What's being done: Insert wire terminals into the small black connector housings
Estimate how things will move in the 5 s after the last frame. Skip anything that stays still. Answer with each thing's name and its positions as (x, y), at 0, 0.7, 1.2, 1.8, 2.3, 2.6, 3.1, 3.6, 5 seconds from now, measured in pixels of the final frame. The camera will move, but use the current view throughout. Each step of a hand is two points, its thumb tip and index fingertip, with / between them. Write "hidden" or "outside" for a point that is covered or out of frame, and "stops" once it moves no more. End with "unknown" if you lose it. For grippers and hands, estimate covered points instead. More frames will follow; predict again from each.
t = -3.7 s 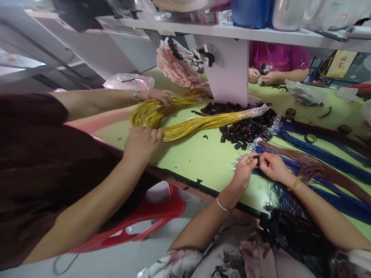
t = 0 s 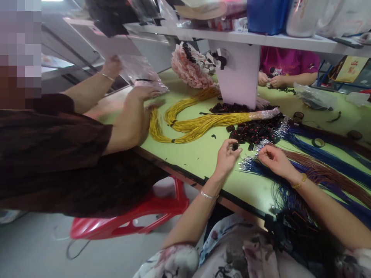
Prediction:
small black connector housing: hidden (256, 156) (257, 158) (257, 165) (263, 161) (262, 161) (261, 161) (261, 161) (263, 163)
right hand: (260, 156)/(261, 159) (265, 163)/(267, 167) (264, 163)/(267, 168) (264, 165)/(264, 170) (281, 153)/(281, 155) (273, 151)/(272, 153) (270, 149)/(271, 153) (269, 164)/(272, 167) (285, 144)/(285, 146)

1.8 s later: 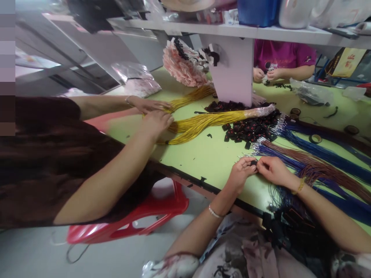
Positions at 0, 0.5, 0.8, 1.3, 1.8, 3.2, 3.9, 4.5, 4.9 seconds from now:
small black connector housing: (254, 163) (260, 159) (259, 159) (258, 159) (258, 159) (260, 161) stops
left hand: (257, 166)/(255, 160) (261, 159)/(260, 153) (260, 158)/(259, 154) (258, 158)/(258, 153) (258, 158)/(259, 153) (262, 160)/(261, 156) stops
right hand: (260, 163)/(261, 168) (278, 150)/(278, 152) (270, 148)/(269, 151) (267, 147)/(267, 150) (266, 162)/(269, 165) (282, 141)/(282, 143) (270, 152)/(271, 154) (269, 160)/(272, 164) (269, 161)/(272, 165)

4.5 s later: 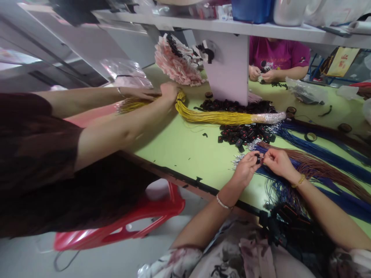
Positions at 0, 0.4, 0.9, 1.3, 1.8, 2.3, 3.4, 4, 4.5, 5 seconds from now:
left hand: (258, 158)/(258, 153) (260, 159)/(258, 154) (260, 159)/(258, 154) (265, 168)/(266, 161) (246, 164)/(250, 160) (228, 162)/(231, 160) (247, 157)/(249, 152) (247, 157)/(249, 153) (252, 159)/(251, 156) (254, 159)/(252, 157)
right hand: (265, 158)/(268, 162) (265, 160)/(269, 164) (264, 160)/(264, 164) (265, 156)/(266, 161) (260, 166)/(261, 168) (263, 159)/(264, 162) (256, 161)/(256, 165) (256, 162)/(256, 165) (255, 164)/(256, 168) (266, 151)/(267, 153)

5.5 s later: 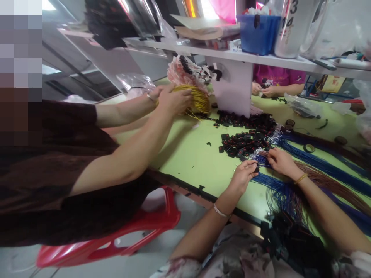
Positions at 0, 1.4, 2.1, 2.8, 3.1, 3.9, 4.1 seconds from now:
right hand: (270, 157)/(270, 160) (262, 170)/(263, 172) (261, 170)/(262, 173) (273, 155)/(273, 157) (274, 152)/(274, 154) (265, 168)/(266, 171) (265, 169)/(267, 172)

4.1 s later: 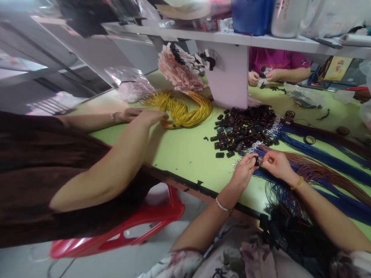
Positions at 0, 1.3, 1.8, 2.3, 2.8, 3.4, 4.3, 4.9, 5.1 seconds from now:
small black connector housing: hidden hidden hidden (221, 157) (243, 161) (245, 163) (245, 162) stops
left hand: (257, 159)/(257, 156) (262, 184)/(270, 180) (221, 161)/(223, 158) (224, 159)/(226, 153) (243, 159)/(244, 155) (244, 161)/(245, 156) (243, 161)/(245, 156) stops
right hand: (264, 162)/(266, 165) (262, 168)/(263, 171) (262, 169)/(262, 170) (255, 159)/(257, 162) (252, 162)/(255, 166) (253, 164)/(256, 169) (255, 164)/(257, 169) (255, 161)/(258, 167) (257, 159)/(259, 165)

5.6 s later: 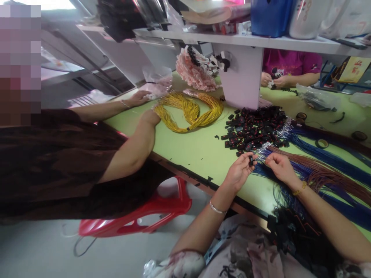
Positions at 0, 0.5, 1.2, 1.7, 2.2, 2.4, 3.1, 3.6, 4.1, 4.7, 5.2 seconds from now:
small black connector housing: (250, 161) (251, 160) (256, 161) (257, 162) (257, 162) (257, 162) (257, 163) stops
blue wire with metal terminal: (273, 166) (273, 166) (270, 168) (270, 169) (270, 169) (270, 170) (270, 170) stops
left hand: (250, 158)/(252, 154) (250, 157)/(252, 154) (255, 159)/(256, 156) (256, 160)/(257, 156) (257, 161)/(256, 157) (257, 162)/(256, 157) (257, 162)/(256, 157) (259, 162)/(258, 158) (258, 162)/(256, 158) (258, 164)/(257, 161) (260, 164)/(258, 160)
right hand: (266, 160)/(268, 166) (266, 161)/(267, 167) (264, 166)/(266, 171) stops

